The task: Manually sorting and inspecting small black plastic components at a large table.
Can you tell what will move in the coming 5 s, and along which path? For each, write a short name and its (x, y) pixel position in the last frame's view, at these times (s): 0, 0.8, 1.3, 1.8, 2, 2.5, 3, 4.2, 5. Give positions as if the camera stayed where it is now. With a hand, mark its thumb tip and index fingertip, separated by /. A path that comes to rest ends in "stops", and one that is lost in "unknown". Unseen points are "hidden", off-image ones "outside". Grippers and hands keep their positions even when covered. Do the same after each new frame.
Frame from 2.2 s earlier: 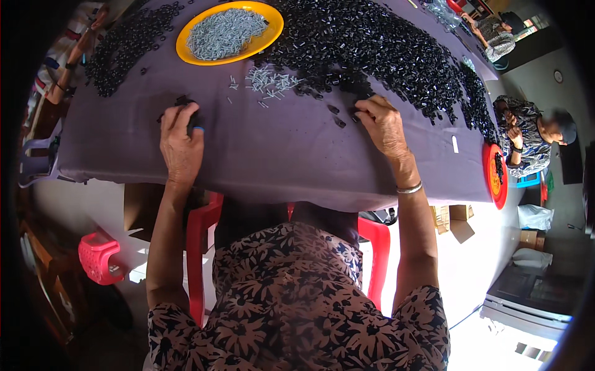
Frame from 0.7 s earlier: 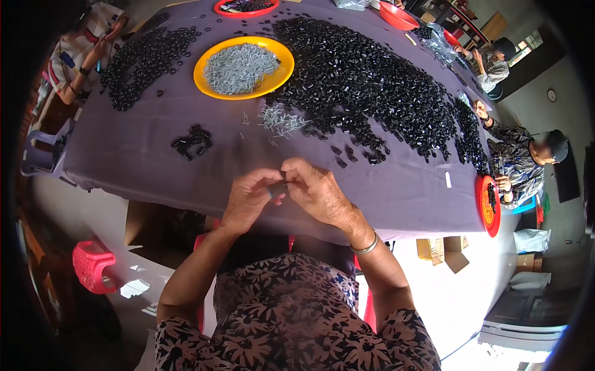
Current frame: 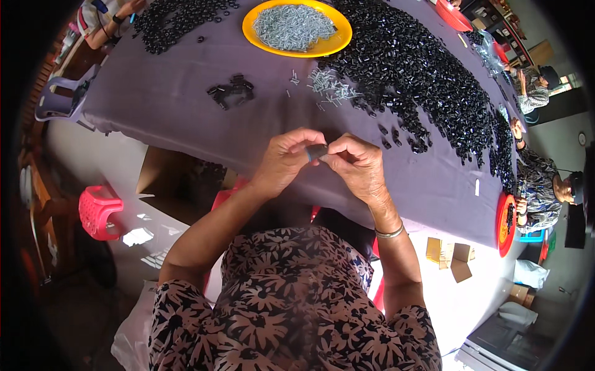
small black plastic shell: (324, 149) (297, 120) (283, 111) (297, 120) (297, 120) (297, 122) (292, 122) (310, 134) (325, 142)
small silver metal spring: hidden hidden hidden (302, 116) (301, 117) (299, 118) (295, 119) (315, 133) hidden
small black plastic shell: hidden hidden hidden hidden hidden hidden hidden (382, 145) (335, 140)
left hand: (320, 151)/(323, 140) (294, 127)/(297, 110) (281, 115)/(285, 107) (288, 127)/(298, 116) (287, 127)/(296, 117) (284, 133)/(296, 119) (285, 129)/(296, 118) (307, 134)/(315, 128) (313, 149)/(328, 136)
right hand: (327, 158)/(329, 150) (308, 111)/(303, 106) (290, 99)/(292, 98) (304, 113)/(303, 111) (303, 114)/(302, 113) (301, 116)/(300, 114) (298, 117)/(299, 116) (386, 148)/(386, 143) (342, 141)/(341, 133)

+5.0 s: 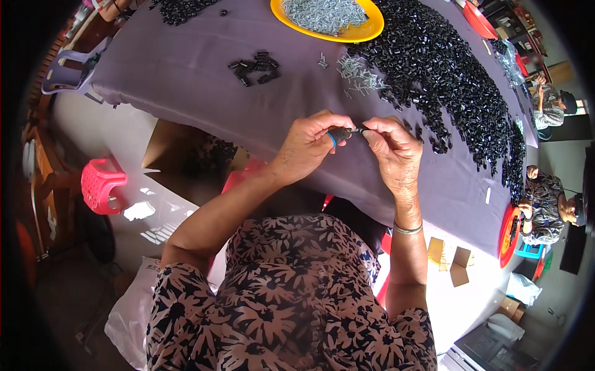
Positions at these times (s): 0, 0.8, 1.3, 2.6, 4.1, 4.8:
small black plastic shell: (360, 130) (355, 133) (356, 134) (349, 137) hidden hidden
left hand: (336, 136)/(353, 125) (338, 138)/(352, 127) (339, 139)/(350, 116) (329, 138)/(350, 112) (338, 142)/(340, 141) (321, 145)/(330, 145)
right hand: (367, 132)/(367, 123) (360, 136)/(360, 128) (361, 136)/(360, 128) (356, 140)/(354, 134) (343, 148)/(344, 138) (334, 152)/(333, 141)

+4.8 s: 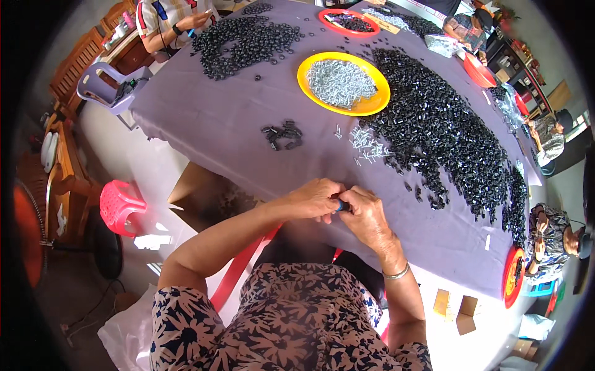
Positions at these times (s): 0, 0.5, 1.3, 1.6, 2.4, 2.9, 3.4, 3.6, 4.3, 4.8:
small black plastic shell: hidden hidden hidden hidden (433, 206) (361, 203) (347, 188) stops
small silver metal spring: hidden hidden hidden hidden hidden hidden hidden hidden (372, 170) (360, 180)
left hand: (334, 204)/(341, 204) (333, 205)/(341, 204) (321, 201)/(329, 193) (310, 184)/(318, 176) (338, 203)/(353, 194) (346, 212)/(360, 183) (334, 195)/(347, 181) (334, 187)/(345, 176) (337, 186)/(348, 175) (339, 188)/(350, 180)
right hand: (344, 210)/(344, 201) (339, 209)/(341, 201) (344, 208)/(344, 195) (387, 226)/(389, 221) (433, 208)/(436, 207) (364, 204)/(366, 204) (354, 192)/(355, 191) (369, 169)/(370, 165) (375, 172)/(378, 172) (361, 180)/(361, 179)

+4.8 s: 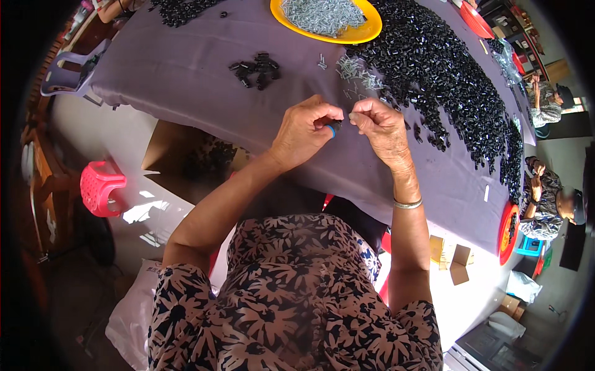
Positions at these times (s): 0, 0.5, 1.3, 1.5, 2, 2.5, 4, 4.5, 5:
small silver metal spring: (351, 116) (344, 118) (339, 123) (338, 124) (335, 127) (340, 125) (347, 129) stops
small black plastic shell: hidden hidden hidden hidden hidden (416, 136) (354, 125) (358, 126) (361, 127)
left hand: (326, 126)/(339, 117) (327, 127)/(339, 116) (321, 128)/(336, 120) (320, 128)/(334, 120) (311, 126)/(330, 117) (319, 127)/(334, 119) (328, 134)/(345, 125) stops
right hand: (352, 116)/(353, 115) (351, 118)/(349, 113) (347, 120)/(345, 117) (346, 122)/(345, 118) (353, 131)/(356, 117) (417, 140)/(421, 136) (361, 131)/(358, 121) (359, 130)/(356, 122) (363, 131)/(360, 124)

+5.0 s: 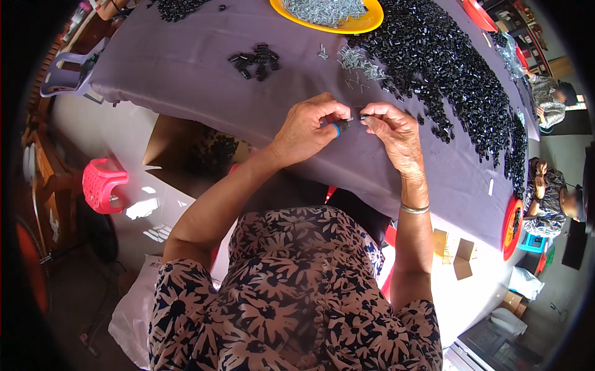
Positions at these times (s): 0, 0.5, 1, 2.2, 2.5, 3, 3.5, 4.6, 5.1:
small black plastic shell: hidden hidden (389, 136) (354, 116) (356, 117) (351, 120) (344, 125) hidden hidden
left hand: (333, 125)/(347, 116) (329, 123)/(344, 115) (327, 124)/(343, 116) (329, 127)/(346, 116) (330, 127)/(346, 116) (330, 127)/(346, 117) (329, 131)/(347, 104) (322, 130)/(322, 130) (312, 127)/(327, 126)
right hand: (366, 121)/(362, 114) (393, 139)/(393, 133) (396, 136)/(400, 133) (357, 118)/(358, 116) (359, 115)/(358, 113) (354, 120)/(357, 114) (346, 128)/(350, 122) (325, 141)/(330, 127) (326, 139)/(334, 126)

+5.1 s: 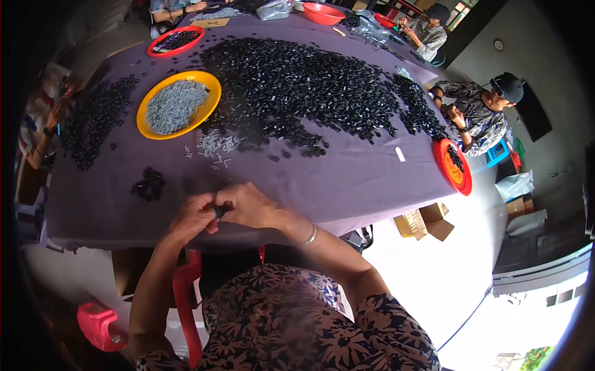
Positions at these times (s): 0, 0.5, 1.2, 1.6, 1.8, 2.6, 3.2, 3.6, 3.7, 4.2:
small black plastic shell: hidden hidden hidden hidden hidden (306, 155) (266, 180) (238, 203) (230, 201) (223, 196)
left hand: (211, 213)/(223, 206) (208, 214)/(218, 209) (217, 214)/(222, 198) (215, 217)/(220, 202) (179, 207)/(184, 190) (193, 207)/(195, 189) (242, 211)/(243, 184) (236, 210)/(233, 190) (225, 208)/(226, 192) (217, 204)/(222, 192)
right hand: (222, 218)/(222, 205) (221, 221)/(220, 210) (246, 204)/(244, 197) (317, 153)/(316, 152) (339, 150)/(338, 149) (312, 156)/(307, 150) (271, 177)/(268, 178) (242, 200)/(239, 200) (243, 187)/(241, 184) (241, 177)/(238, 174)

